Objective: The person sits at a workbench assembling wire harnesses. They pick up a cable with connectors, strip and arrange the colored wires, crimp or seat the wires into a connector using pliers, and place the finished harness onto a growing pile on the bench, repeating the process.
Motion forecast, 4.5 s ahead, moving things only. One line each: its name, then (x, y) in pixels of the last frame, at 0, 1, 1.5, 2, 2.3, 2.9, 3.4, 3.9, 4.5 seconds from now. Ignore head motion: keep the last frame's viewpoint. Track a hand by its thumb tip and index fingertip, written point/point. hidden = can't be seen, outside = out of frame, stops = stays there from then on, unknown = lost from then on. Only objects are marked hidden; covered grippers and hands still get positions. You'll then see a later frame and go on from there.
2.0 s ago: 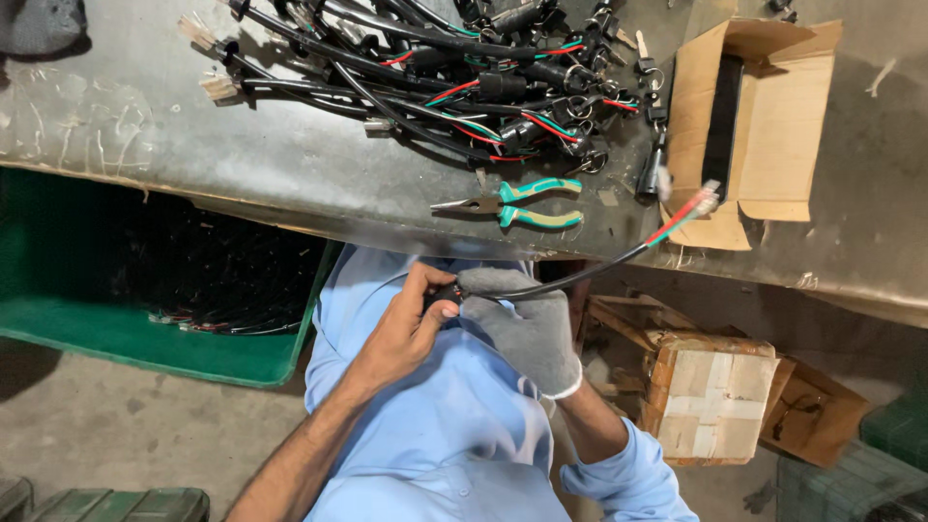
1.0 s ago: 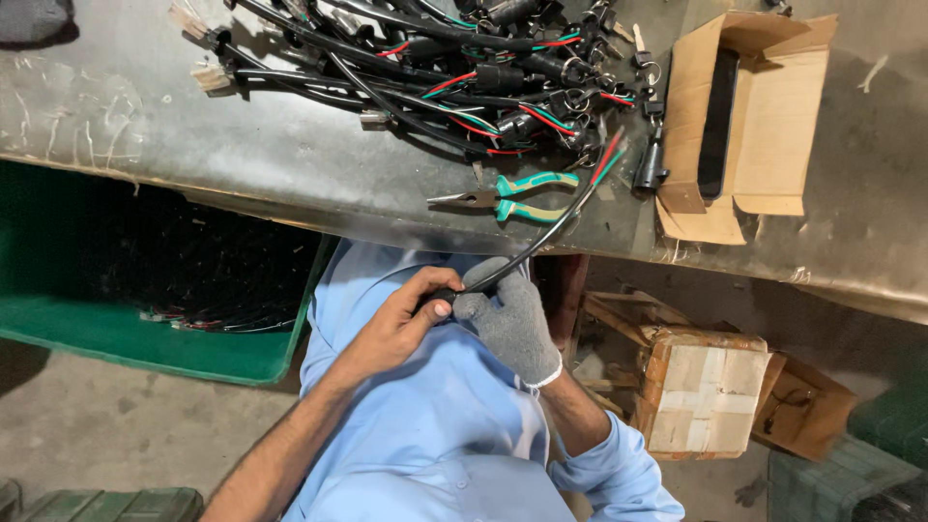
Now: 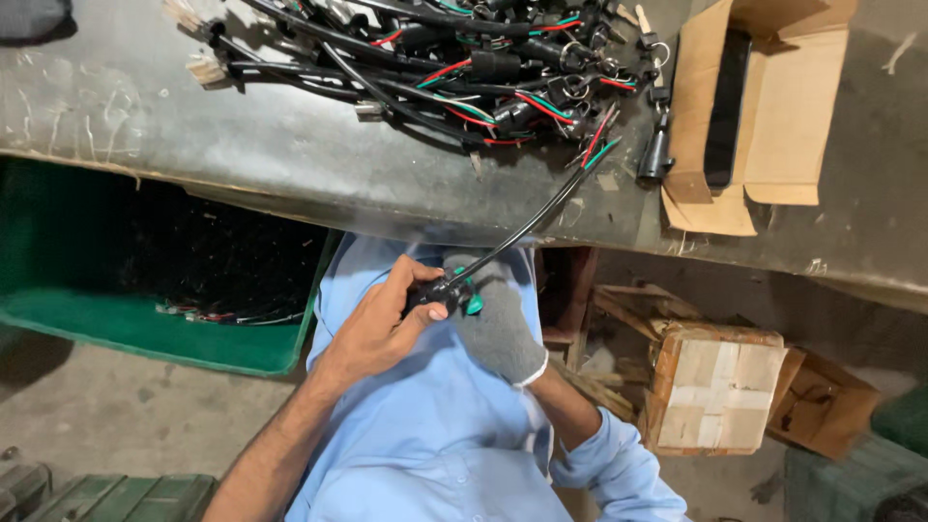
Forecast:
green and yellow needle-nose pliers: (467, 293) (476, 300) (472, 290) (473, 288) (485, 290) (490, 292) (473, 295) (486, 301) (476, 292)
black ignition switch wire harness: (519, 232) (507, 219) (512, 211) (510, 217) (541, 251) (533, 236) (521, 222) (525, 268) (508, 231)
left hand: (445, 306)/(434, 276) (443, 294)/(422, 260) (441, 282)/(426, 250) (441, 291)/(424, 252) (453, 317)/(446, 283) (453, 312)/(447, 287) (452, 293)/(437, 252) (457, 313)/(449, 277) (431, 298)/(410, 272)
right hand: (456, 303)/(458, 271) (458, 307)/(474, 289) (454, 301)/(469, 278) (452, 300)/(466, 273) (475, 303)/(471, 271) (471, 304)/(476, 275) (452, 307)/(464, 285) (461, 303)/(464, 283) (456, 303)/(464, 272)

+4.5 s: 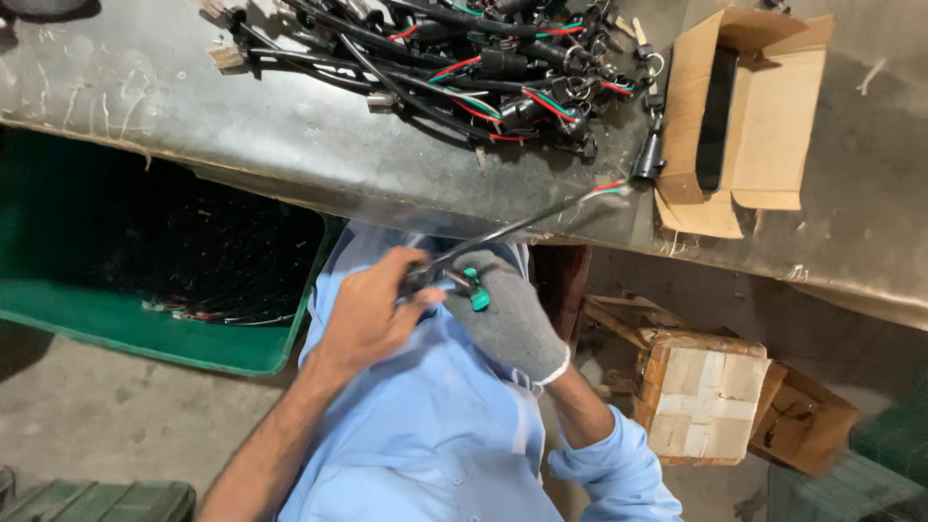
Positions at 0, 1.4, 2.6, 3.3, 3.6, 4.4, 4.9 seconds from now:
green and yellow needle-nose pliers: (474, 289) (526, 189) stops
black ignition switch wire harness: hidden (468, 263) (538, 242) (571, 302) (567, 286) (542, 248) (523, 212)
left hand: (430, 292)/(410, 267) (450, 269)/(438, 229) (434, 287)/(436, 268) (450, 306)/(438, 274) (450, 308)/(451, 279) (459, 307)/(463, 283) (442, 275)/(444, 254)
right hand: (454, 298)/(464, 268) (507, 277)/(506, 259) (497, 262)/(487, 256) (463, 301)/(462, 277) (459, 302)/(465, 274) (464, 304)/(477, 272) (478, 275)/(490, 246)

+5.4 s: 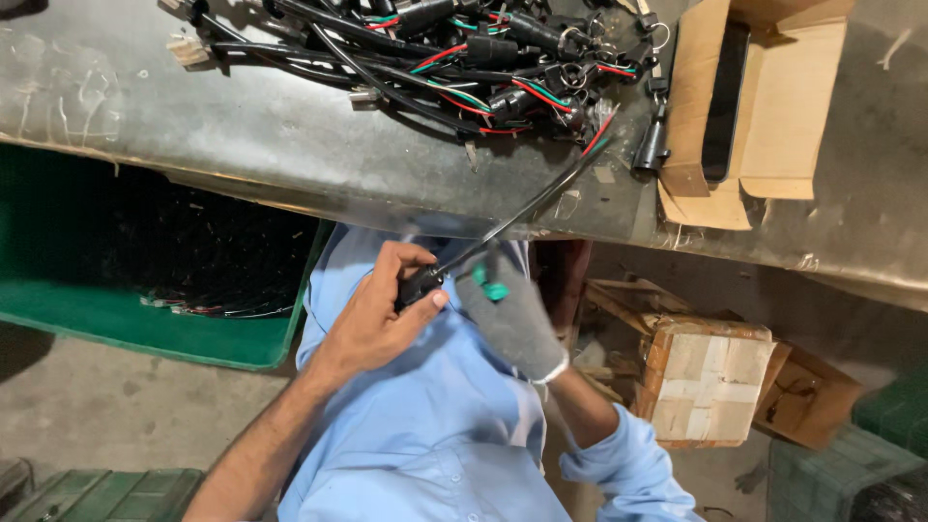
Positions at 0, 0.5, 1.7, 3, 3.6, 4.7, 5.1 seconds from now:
green and yellow needle-nose pliers: (487, 284) (467, 275) (461, 290) (459, 289) (511, 182) stops
black ignition switch wire harness: (510, 219) (516, 233) (500, 212) (472, 221) hidden hidden hidden
left hand: (440, 297)/(425, 262) (438, 304)/(430, 278) (429, 276)/(416, 242) (382, 283)/(374, 263) (361, 194)/(368, 176) (407, 296)/(388, 267) (415, 289)/(391, 275)
right hand: (463, 283)/(471, 268) (462, 284)/(459, 260) (440, 301)/(459, 283) (440, 301)/(451, 269) (479, 196)/(517, 147) (484, 307)/(480, 282) (458, 320)/(447, 284)

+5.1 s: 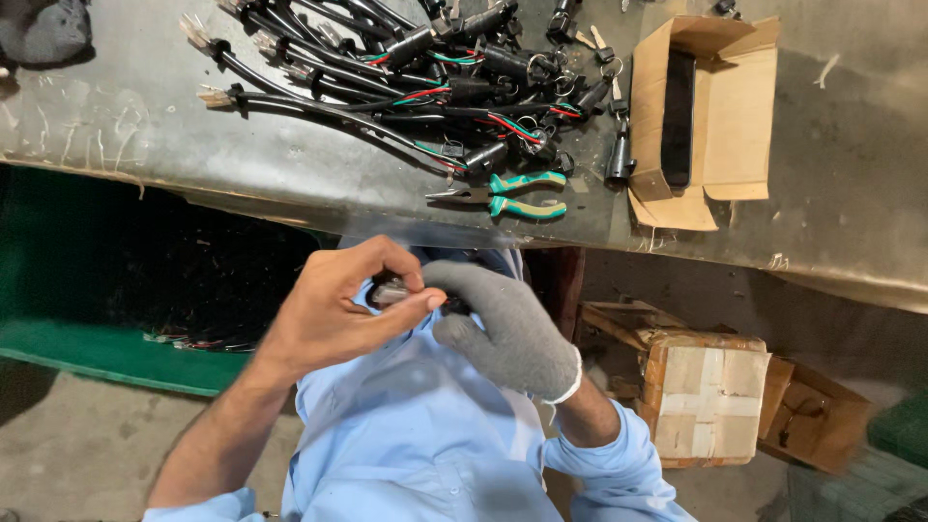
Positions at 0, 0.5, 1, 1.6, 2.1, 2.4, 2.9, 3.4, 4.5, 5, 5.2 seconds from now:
green and yellow needle-nose pliers: (499, 196) (499, 196) (499, 196) (499, 196) (499, 196) (504, 285) (458, 291) (459, 307) (464, 299) (453, 301) (488, 217)
black ignition switch wire harness: (442, 299) (499, 235) (533, 266) (518, 255) (507, 236) (484, 224) (499, 248) (480, 230) (507, 231) (429, 222) (149, 270)
left hand: (410, 290)/(388, 277) (450, 314)/(447, 278) (442, 314)/(445, 291) (444, 307)/(450, 283) (442, 290)/(431, 249) (430, 293)/(409, 249) (431, 311)/(426, 290) (429, 298)/(408, 270) (424, 290)/(424, 273) (380, 294)/(356, 276) (300, 281)/(244, 262)
right hand: (452, 321)/(440, 287) (475, 268)/(464, 266) (448, 310)/(457, 286) (452, 305)/(463, 280) (457, 281)/(471, 256) (469, 263)/(495, 238) (451, 300)/(447, 275) (440, 317)/(451, 292) (442, 306)/(444, 285) (440, 312)/(440, 276) (464, 244)/(483, 197)

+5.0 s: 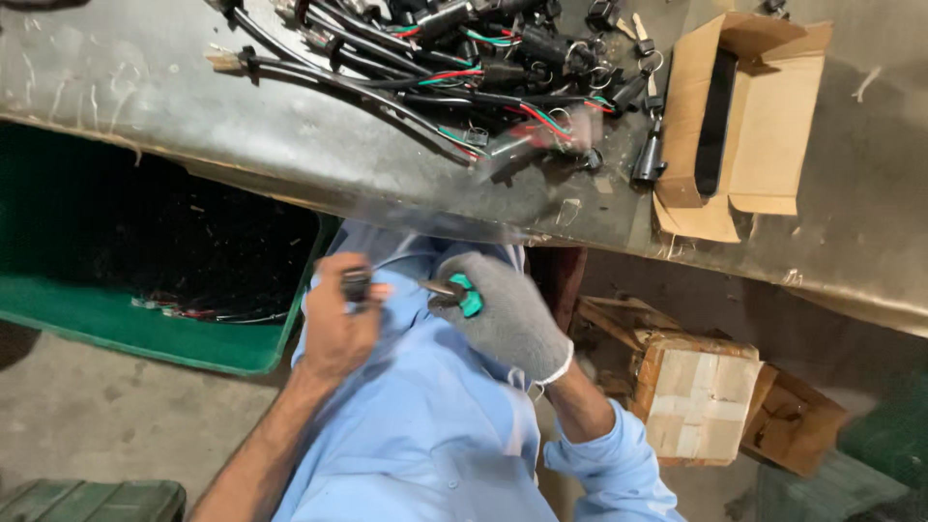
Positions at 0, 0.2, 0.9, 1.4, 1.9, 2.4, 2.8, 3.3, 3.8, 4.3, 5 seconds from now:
green and yellow needle-nose pliers: (463, 294) (507, 212) (517, 198) (517, 198) (517, 198) (517, 198) (517, 198) (517, 198) (517, 198) (517, 199) (460, 286)
black ignition switch wire harness: (442, 210) (143, 240) hidden hidden hidden hidden hidden hidden hidden hidden hidden
black ignition switch wire harness: (377, 97) (377, 97) (351, 107) (443, 277) (450, 290) (532, 250) (563, 279) (562, 281) (521, 249) (524, 184) (520, 242)
left hand: (387, 281)/(362, 261) (302, 261)/(245, 237) (436, 158)/(447, 138) (417, 285)/(390, 247) (436, 292)/(403, 280) (454, 306)/(457, 274) (454, 303)/(445, 277) (452, 299)/(461, 282) (447, 302)/(451, 283) (430, 254)/(428, 224) (436, 306)/(429, 280)
right hand: (449, 305)/(451, 268) (480, 237)/(506, 191) (535, 236)/(575, 217) (493, 298)/(489, 273) (463, 314)/(453, 282) (498, 269)/(485, 263) (486, 294)/(475, 271) (458, 308)/(469, 285) (454, 298)/(457, 285) (503, 250)/(531, 210) (459, 293)/(452, 273)

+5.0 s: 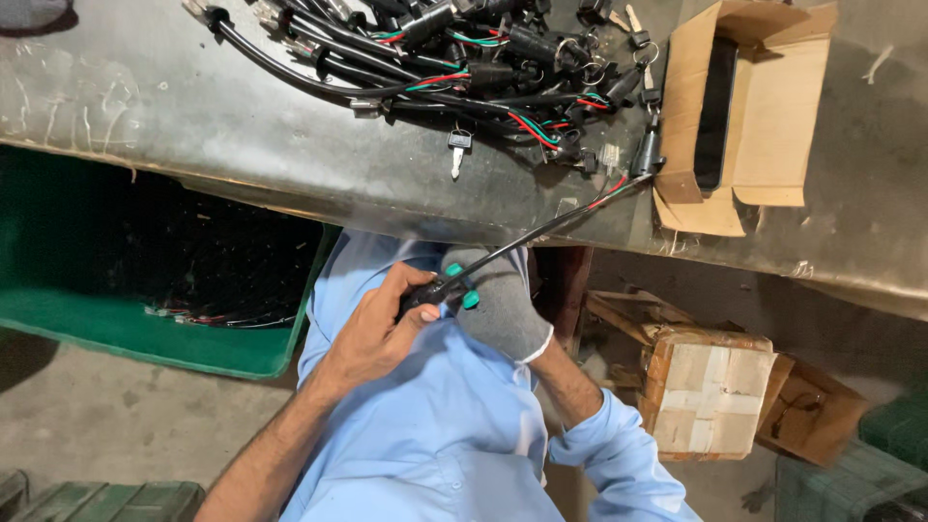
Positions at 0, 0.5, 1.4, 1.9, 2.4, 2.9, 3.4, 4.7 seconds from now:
green and yellow needle-nose pliers: (461, 287) (467, 303) (448, 287) (469, 288) (472, 280) (512, 193) (523, 197) (523, 197)
black ignition switch wire harness: (519, 242) (502, 217) (501, 225) (499, 230) (402, 170) hidden hidden hidden
black ignition switch wire harness: (345, 90) (345, 90) (345, 90) (345, 90) (345, 90) (345, 90) (342, 117) (555, 251)
left hand: (436, 309)/(428, 283) (438, 296)/(416, 266) (428, 278)/(412, 240) (443, 289)/(429, 254) (362, 282)/(337, 261) (312, 177)/(301, 157) (381, 130)/(404, 113) (476, 308)/(475, 279)
right hand: (460, 295)/(452, 275) (450, 315)/(463, 293) (428, 295)/(446, 281) (449, 304)/(459, 281) (462, 290)/(462, 254) (476, 210)/(517, 183) (566, 226)/(596, 179) (543, 280)/(517, 270)

